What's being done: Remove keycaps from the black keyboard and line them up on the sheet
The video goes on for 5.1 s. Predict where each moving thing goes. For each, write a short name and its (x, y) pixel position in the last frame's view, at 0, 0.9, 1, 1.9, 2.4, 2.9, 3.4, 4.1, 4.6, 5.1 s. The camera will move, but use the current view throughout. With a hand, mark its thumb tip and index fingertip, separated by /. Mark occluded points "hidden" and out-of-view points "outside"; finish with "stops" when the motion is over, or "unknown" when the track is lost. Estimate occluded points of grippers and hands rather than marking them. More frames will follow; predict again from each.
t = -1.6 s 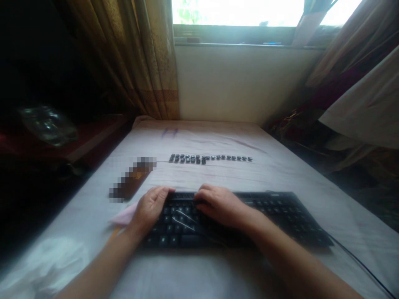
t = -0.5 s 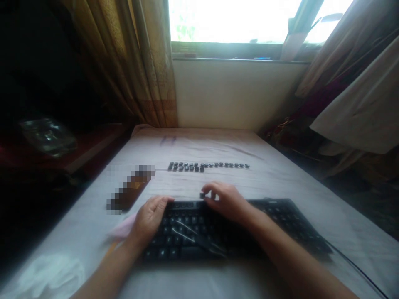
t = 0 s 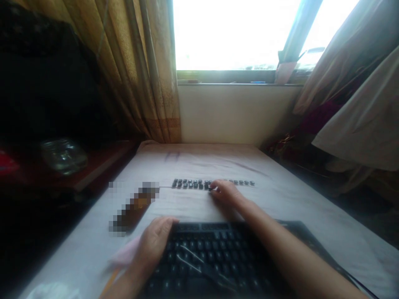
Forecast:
right hand: (215, 191)/(210, 189) (217, 188)/(211, 186) (219, 188)/(210, 184) (212, 188)/(216, 190) (215, 188)/(212, 186) (216, 189)/(209, 185) (213, 188)/(207, 185) (209, 189)/(202, 185) (226, 196)/(222, 199) (225, 284)/(221, 273)

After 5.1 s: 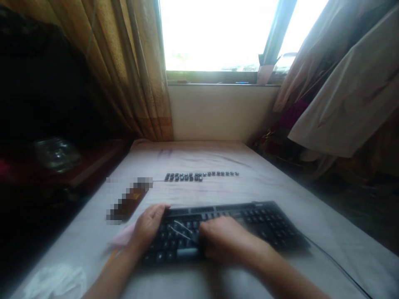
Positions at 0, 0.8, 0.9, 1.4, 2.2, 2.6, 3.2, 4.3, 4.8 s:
wire keycap puller: (198, 238) (216, 195) (213, 196) (217, 192) (214, 198) (209, 203) (207, 205) stops
smartphone with brown back: (130, 201) (130, 201) (130, 201) (130, 201) (130, 201) (130, 201) (134, 195) (121, 192) (125, 190)
left hand: (163, 206)/(169, 207) (168, 207)/(173, 209) (167, 207)/(173, 209) (165, 207)/(172, 210) (165, 209)/(171, 211) (151, 204)/(151, 197) (141, 200)/(130, 193) (119, 185)/(129, 189) (125, 183)/(130, 190)
right hand: (208, 250)/(206, 243) (210, 205)/(211, 205) (208, 206)/(207, 203) (210, 194)/(212, 200) (209, 201)/(208, 205) (206, 207)/(204, 210) (204, 208)/(203, 212) stops

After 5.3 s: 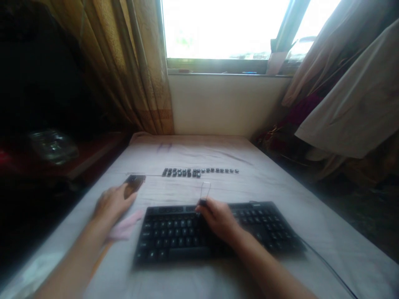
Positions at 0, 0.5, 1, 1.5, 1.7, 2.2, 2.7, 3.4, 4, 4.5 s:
wire keycap puller: (203, 203) (204, 202) (205, 201) (212, 194) (210, 195) (180, 233) (174, 252) stops
smartphone with brown back: (125, 187) (129, 188) (123, 196) stops
right hand: (200, 207)/(200, 211) (200, 206)/(199, 210) (202, 204)/(201, 209) (205, 196)/(204, 201) (204, 198)/(203, 204) (184, 238)/(190, 238) (197, 216)/(194, 216) (197, 207)/(196, 206) (194, 214)/(191, 212) (194, 211)/(189, 206)

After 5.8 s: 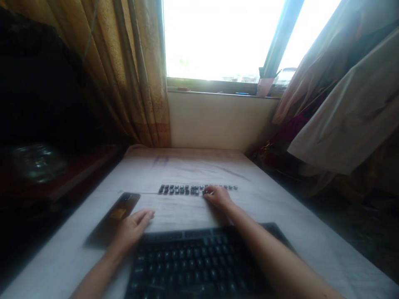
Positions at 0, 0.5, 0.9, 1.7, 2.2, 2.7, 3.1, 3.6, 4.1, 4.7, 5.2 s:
wire keycap puller: outside outside outside outside outside outside outside outside (181, 295) (209, 231) (222, 213)
right hand: (207, 196)/(203, 191) (206, 196)/(207, 193) (210, 195)/(204, 190) (206, 192)/(207, 195) (207, 195)/(204, 191) (204, 193)/(203, 191) (207, 193)/(204, 190) (204, 246)/(200, 247) (196, 295)/(190, 297) (212, 252)/(211, 253) (210, 217)/(207, 223)

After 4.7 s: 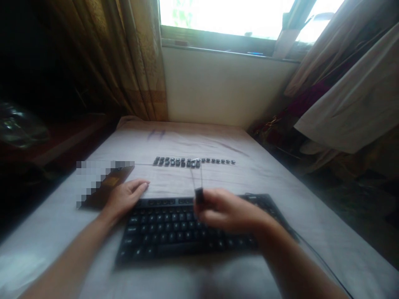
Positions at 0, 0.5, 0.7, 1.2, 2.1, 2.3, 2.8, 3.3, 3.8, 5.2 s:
wire keycap puller: (199, 196) (216, 181) (211, 184) (209, 190) (201, 197) (200, 197) (203, 193) (209, 184) (199, 193) (191, 227)
left hand: (147, 185)/(149, 185) (147, 185)/(148, 184) (147, 185)/(148, 185) (147, 185)/(148, 185) (147, 185)/(148, 185) (148, 186)/(149, 185) (174, 205)/(175, 195) (174, 206)/(175, 195) (184, 217)/(185, 204) (175, 202)/(177, 194)
right hand: (202, 216)/(201, 217) (203, 185)/(200, 192) (200, 187)/(198, 195) (201, 199)/(199, 201) (196, 204)/(197, 208) (194, 205)/(199, 209) (197, 201)/(202, 207) (199, 192)/(200, 199) (189, 198)/(187, 203) (187, 213)/(180, 211)

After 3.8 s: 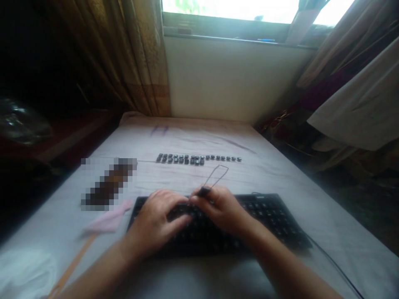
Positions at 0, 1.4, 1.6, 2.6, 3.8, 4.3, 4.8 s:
wire keycap puller: (204, 193) (195, 227) (189, 213) (189, 223) stops
black keycap: hidden (180, 196) (182, 198) (202, 180) (208, 162) stops
left hand: (188, 217)/(189, 204) (179, 201)/(180, 192) (179, 201)/(181, 192) (168, 195)/(173, 187) (157, 183)/(160, 187) stops
right hand: (193, 198)/(191, 203) (191, 213)/(183, 211) (193, 214)/(186, 216) (207, 185)/(203, 181) (210, 164)/(207, 161) (211, 164)/(209, 160) (238, 190)/(235, 194)

